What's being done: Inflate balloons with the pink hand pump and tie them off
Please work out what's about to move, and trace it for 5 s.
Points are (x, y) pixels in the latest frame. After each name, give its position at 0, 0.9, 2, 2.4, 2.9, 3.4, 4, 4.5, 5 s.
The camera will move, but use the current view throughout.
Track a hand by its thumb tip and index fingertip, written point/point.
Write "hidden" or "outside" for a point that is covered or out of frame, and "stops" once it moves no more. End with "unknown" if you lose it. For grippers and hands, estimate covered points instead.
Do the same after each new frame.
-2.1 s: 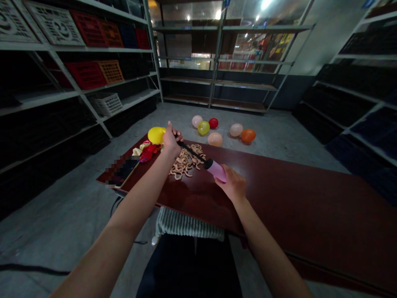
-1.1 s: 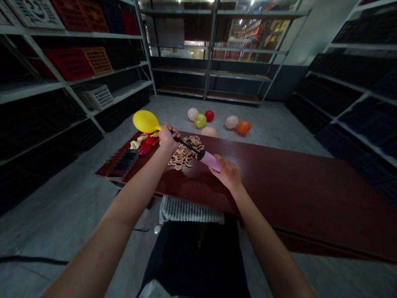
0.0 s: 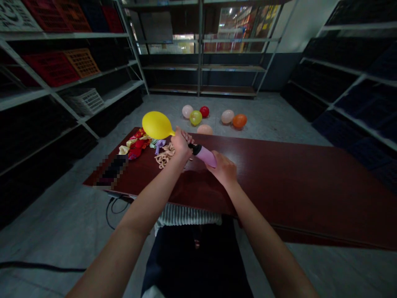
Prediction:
yellow balloon: (157, 125) (130, 105) (104, 115) (131, 101) (154, 122) (119, 118) (151, 102) (148, 124) (104, 118)
pink hand pump: (202, 153) (203, 150) (190, 156) (201, 150) (202, 153) (193, 155) (204, 150) (200, 154) (192, 156)
left hand: (177, 125)/(182, 136) (155, 105)/(165, 119) (134, 109)/(138, 122) (159, 106)/(163, 118) (179, 122)/(183, 135) (146, 115)/(149, 127) (176, 107)/(181, 122) (172, 121)/(177, 133) (134, 109)/(140, 125)
right hand: (209, 162)/(212, 153) (212, 162)/(215, 152) (202, 166)/(205, 157) (210, 163)/(213, 153) (208, 163)/(211, 153) (204, 166)/(206, 157) (210, 162)/(214, 152) (206, 164)/(209, 154) (204, 167)/(206, 157)

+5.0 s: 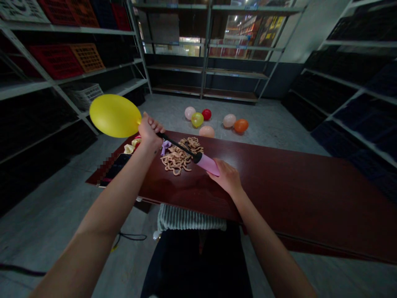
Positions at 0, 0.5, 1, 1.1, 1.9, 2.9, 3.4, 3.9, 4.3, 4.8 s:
yellow balloon: (115, 116) (154, 98) (171, 116) (164, 119) (124, 93) (146, 121) (115, 98) (172, 110) (159, 122) (114, 124)
pink hand pump: (200, 159) (212, 153) (211, 154) (208, 155) (208, 154) (204, 157) (203, 157) (215, 154) (207, 157) (198, 161)
left hand: (145, 108)/(150, 124) (182, 106)/(186, 120) (194, 120)/(197, 133) (189, 123)/(192, 134) (157, 99)/(163, 114) (174, 122)/(177, 133) (153, 98)/(155, 117) (197, 118)/(200, 130) (185, 126)/(188, 137) (149, 119)/(151, 131)
right hand: (210, 171)/(213, 160) (216, 166)/(221, 157) (214, 165)/(220, 156) (212, 166)/(218, 157) (213, 167)/(218, 158) (210, 169)/(215, 159) (211, 168)/(215, 159) (217, 165)/(222, 156) (212, 168)/(216, 158) (212, 171)/(212, 161)

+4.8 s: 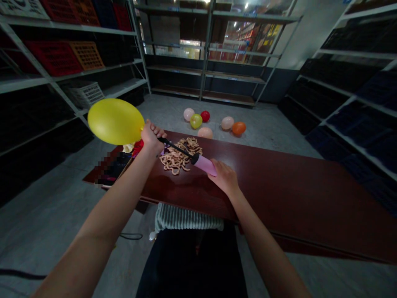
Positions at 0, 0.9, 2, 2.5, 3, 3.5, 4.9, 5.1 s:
yellow balloon: (116, 122) (176, 110) (121, 84) (184, 95) (140, 126) (120, 86) (106, 106) (112, 89)
pink hand pump: (198, 161) (216, 155) (209, 156) (218, 155) (201, 161) (211, 156) (203, 160) (210, 157)
left hand: (150, 118)/(152, 130) (199, 120)/(204, 134) (159, 99)/(165, 115) (204, 118)/(208, 132) (171, 128)/(175, 141) (163, 90)/(169, 114) (146, 105)/(153, 123) (155, 98)/(164, 117)
right hand: (211, 171)/(211, 161) (218, 167)/(222, 157) (214, 170)/(217, 159) (218, 167)/(223, 156) (211, 171)/(212, 162) (217, 169)/(219, 159) (213, 170)/(215, 162) (217, 169)/(221, 160)

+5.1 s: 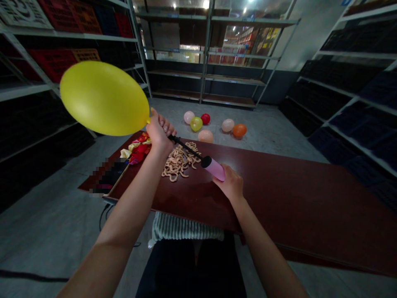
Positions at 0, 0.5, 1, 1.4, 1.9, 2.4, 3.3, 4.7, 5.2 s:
yellow balloon: (104, 98) (176, 110) (141, 138) (98, 124) (134, 85) (159, 130) (129, 129) (119, 125) (158, 131)
pink hand pump: (208, 163) (219, 162) (201, 166) (197, 168) (215, 161) (209, 164) (206, 166) (203, 166) (210, 164)
left hand: (150, 104)/(159, 123) (201, 122)/(205, 138) (170, 135)/(173, 148) (136, 119)/(143, 136) (176, 104)/(186, 123) (185, 131)/(191, 144) (165, 127)/(172, 140) (159, 124)/(164, 138) (186, 133)/(191, 146)

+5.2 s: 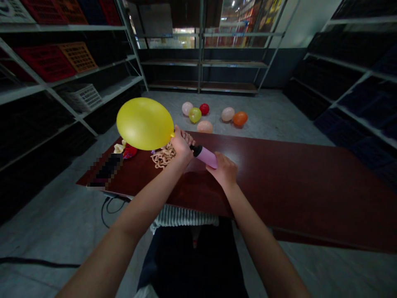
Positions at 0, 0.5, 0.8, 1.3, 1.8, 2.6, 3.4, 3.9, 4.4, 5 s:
yellow balloon: (145, 123) (129, 117) (108, 115) (97, 117) (151, 117) (98, 112) (159, 71) (131, 99) (88, 98) (135, 30)
pink hand pump: (203, 154) (199, 153) (196, 156) (199, 153) (209, 151) (193, 157) (211, 150) (202, 152) (195, 154) (215, 144)
left hand: (176, 124)/(181, 137) (165, 115)/(173, 131) (148, 115)/(153, 129) (139, 107)/(149, 124) (184, 118)/(191, 132) (142, 115)/(151, 131) (190, 108)/(195, 123) (168, 112)/(176, 127) (134, 104)/(141, 117) (191, 69)/(197, 90)

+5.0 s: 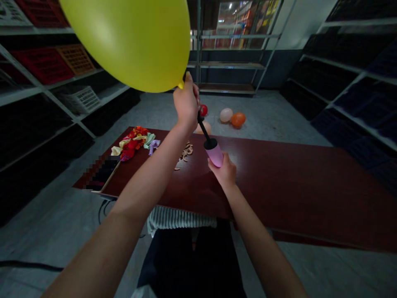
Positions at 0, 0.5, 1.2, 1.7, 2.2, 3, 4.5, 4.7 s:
yellow balloon: (129, 35) (150, 85) (71, 98) (115, 61) (134, 113) (65, 97) (76, 117) (63, 89)
pink hand pump: (212, 146) (209, 151) (193, 154) (207, 150) (200, 155) (199, 151) (195, 154) (199, 153)
left hand: (186, 72)/(193, 93) (190, 106)/(196, 124) (128, 99)/(141, 116) (177, 86)/(183, 109) (176, 123)/(178, 134) (134, 105)/(142, 120) (132, 113)/(137, 127) (133, 103)/(139, 119)
right hand: (210, 159)/(217, 154) (207, 161)/(214, 155) (202, 166)/(208, 157) (209, 161)/(215, 155) (205, 163)/(210, 157) (211, 162)/(213, 152) stops

